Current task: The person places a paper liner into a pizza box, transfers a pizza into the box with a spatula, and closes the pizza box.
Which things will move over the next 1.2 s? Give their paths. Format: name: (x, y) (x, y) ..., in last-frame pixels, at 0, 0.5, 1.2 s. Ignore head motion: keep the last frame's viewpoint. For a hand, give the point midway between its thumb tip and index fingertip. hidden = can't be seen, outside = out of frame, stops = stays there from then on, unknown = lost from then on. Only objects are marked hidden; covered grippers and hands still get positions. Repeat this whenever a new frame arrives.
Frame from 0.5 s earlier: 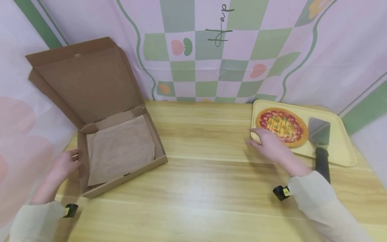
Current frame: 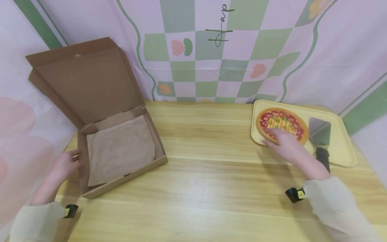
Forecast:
right hand: (272, 134) (291, 135) (317, 141)

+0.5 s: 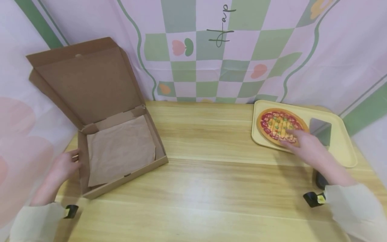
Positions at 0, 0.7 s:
right hand: (291, 136) (318, 142)

